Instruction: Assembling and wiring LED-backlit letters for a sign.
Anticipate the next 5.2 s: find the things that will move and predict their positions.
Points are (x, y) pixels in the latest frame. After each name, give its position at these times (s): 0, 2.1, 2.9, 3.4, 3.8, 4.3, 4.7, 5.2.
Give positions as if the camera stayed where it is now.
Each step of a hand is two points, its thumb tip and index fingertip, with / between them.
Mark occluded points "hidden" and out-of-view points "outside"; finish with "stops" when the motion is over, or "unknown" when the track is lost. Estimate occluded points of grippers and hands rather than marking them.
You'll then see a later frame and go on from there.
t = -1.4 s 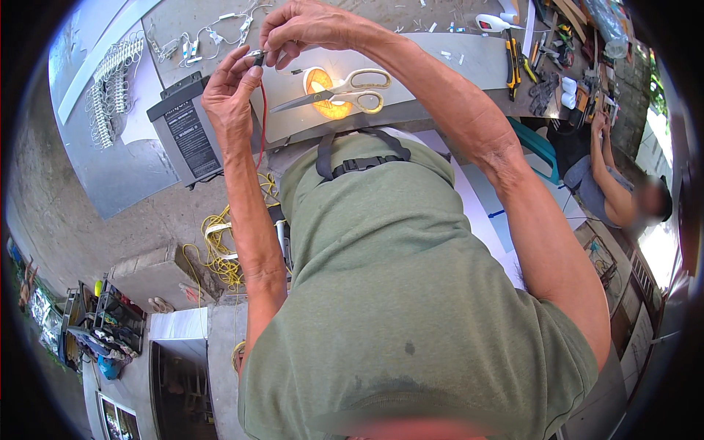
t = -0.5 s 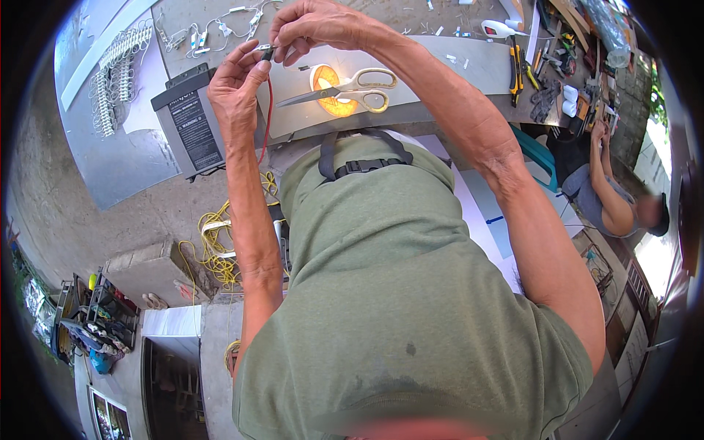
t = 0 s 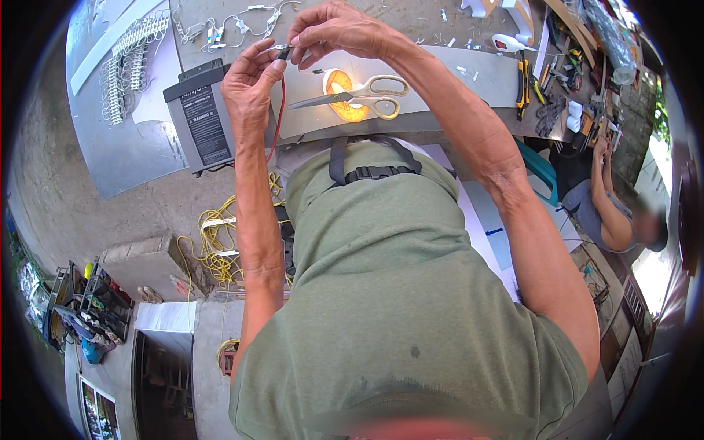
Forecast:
left hand: (282, 62)/(270, 41) (292, 52)/(282, 32) stops
right hand: (296, 43)/(290, 49) (310, 32)/(302, 37) stops

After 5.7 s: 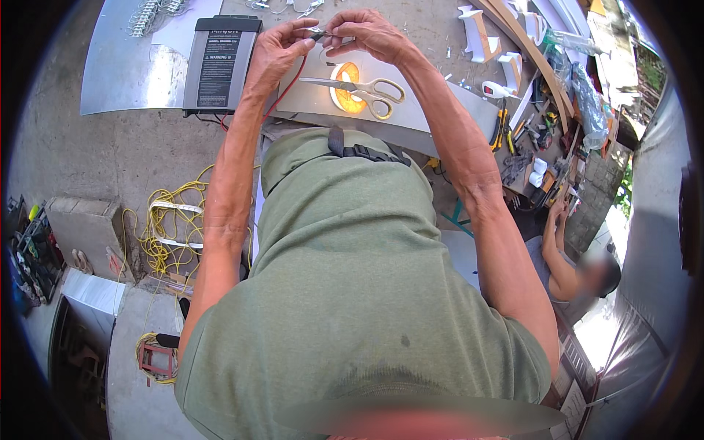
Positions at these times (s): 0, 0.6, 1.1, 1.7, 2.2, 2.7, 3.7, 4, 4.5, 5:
cream-handled scissors: (356, 88) (356, 88) (356, 88) (356, 88) (366, 82) (431, 70) (447, 76) stops
tan and white letter e shell: (348, 88) (348, 88) (348, 88) (348, 88) (348, 88) (348, 88) (341, 78) (344, 75) (337, 85) (362, 90)
left hand: (313, 43)/(315, 22) (312, 44)/(313, 23) (309, 40)/(307, 22) (299, 52)/(298, 32) (324, 96)/(316, 45) (322, 86)/(312, 78) (331, 83)/(320, 75) (334, 83)/(321, 73) (326, 83)/(318, 74) (355, 95)/(344, 73)
right hand: (334, 30)/(326, 33) (333, 31)/(325, 33) (346, 18)/(338, 17) (375, 97)/(387, 59) (376, 113)/(381, 65) (416, 88)/(444, 70) (328, 98)/(350, 72) (339, 87)/(349, 75) (339, 78)/(345, 73) (362, 84)/(354, 73)

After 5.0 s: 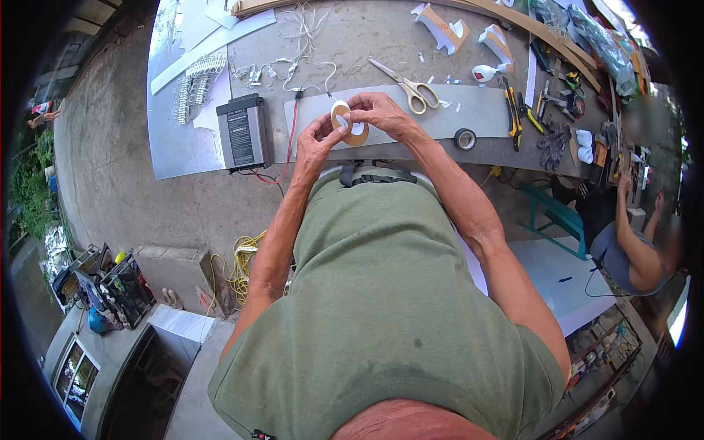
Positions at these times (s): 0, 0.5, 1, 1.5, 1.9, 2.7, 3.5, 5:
tan and white letter e shell: (349, 123) (375, 107) (380, 91) (351, 89) (333, 88) (343, 49) (318, 67) (295, 61)
white letter e backing with LEDs: hidden hidden hidden hidden hidden hidden (320, 63) (346, 39)
left hand: (345, 129)/(337, 113) (375, 121)/(358, 92) (377, 100)/(367, 76) (348, 97)/(342, 74) (330, 96)/(328, 76) (328, 71)/(322, 56) (319, 65)/(317, 49) (284, 46)/(305, 50)
right hand: (346, 118)/(345, 110) (378, 110)/(369, 90) (392, 105)/(386, 82) (367, 105)/(366, 85) (348, 104)/(348, 87) (354, 62)/(363, 49) (337, 92)/(328, 62) (365, 35)/(351, 35)

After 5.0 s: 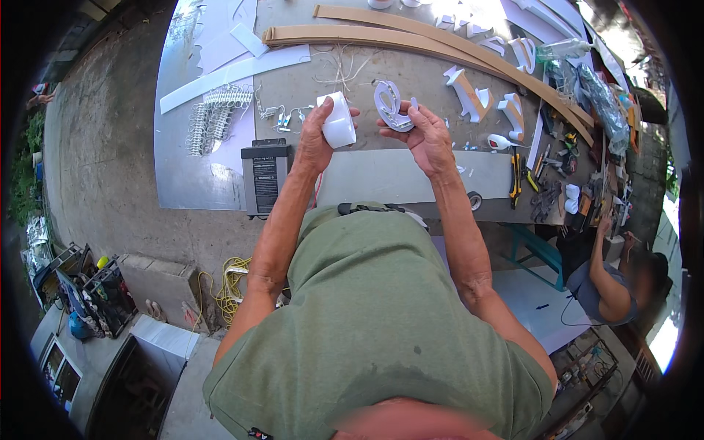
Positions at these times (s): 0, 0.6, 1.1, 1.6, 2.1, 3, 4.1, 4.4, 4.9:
tan and white letter e shell: (338, 120) (336, 81) (346, 96) (351, 91) (328, 35) outside stops
white letter e backing with LEDs: (392, 107) (366, 65) (354, 80) (351, 85) (328, 32) outside stops
flat white letter e cutout: hidden outside outside outside outside outside outside outside (382, 4)
left hand: (328, 100)/(343, 104) (327, 68)/(334, 64) (338, 79)/(341, 69) (342, 85)/(341, 72) (323, 36)/(317, 26) outside (364, 2)/outside (370, 0)/outside (371, 20)/(369, 20)
right hand: (412, 108)/(396, 102) (377, 75)/(374, 63) (363, 87)/(366, 77) (364, 86)/(359, 80) (377, 65)/(378, 60) (388, 74)/(390, 65) (392, 17)/(400, 8) (388, 10)/outside (388, 31)/(389, 18)

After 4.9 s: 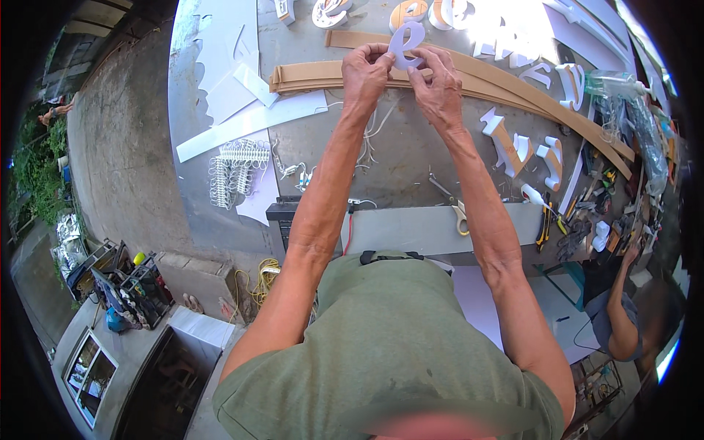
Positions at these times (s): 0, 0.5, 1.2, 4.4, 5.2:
flat white letter e cutout: (406, 45) (406, 203) (406, 228) (405, 222) (405, 222)
red lead with alligator clip: (351, 209) (351, 209) (351, 209) (351, 209) (350, 257)
left hand: (395, 55)/(393, 53) (391, 206)/(390, 200) (393, 230)/(392, 226) unknown
right hand: (416, 70)/(416, 52) (420, 205)/(418, 189) (417, 229)/(418, 215) (434, 165)/(437, 160) (357, 249)/(355, 245)

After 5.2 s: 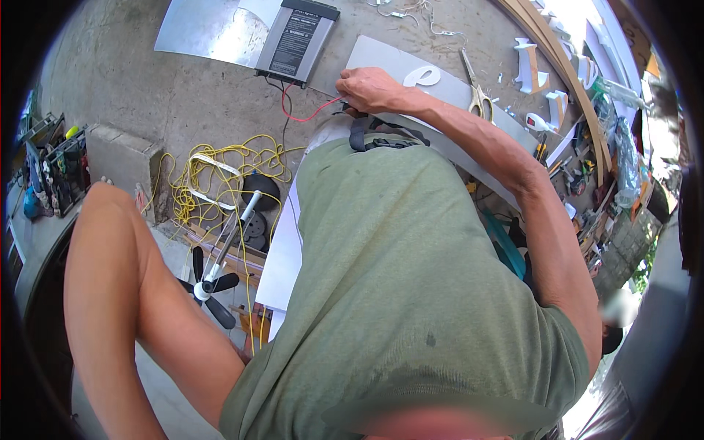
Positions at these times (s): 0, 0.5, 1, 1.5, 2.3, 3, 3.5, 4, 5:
short white LED module string: (424, 20) (424, 20) (424, 20) (424, 20) (424, 20) (424, 27) (403, 39) (391, 57) (383, 47)
right hand: (350, 96)/(349, 93) (306, 123)/(303, 121) (326, 99)/(332, 96) (402, 102)/(399, 95) (439, 82)/(442, 69) (457, 45)/(458, 37) (451, 46)/(451, 42) (398, 28)/(395, 15) (445, 19)/(448, 16)

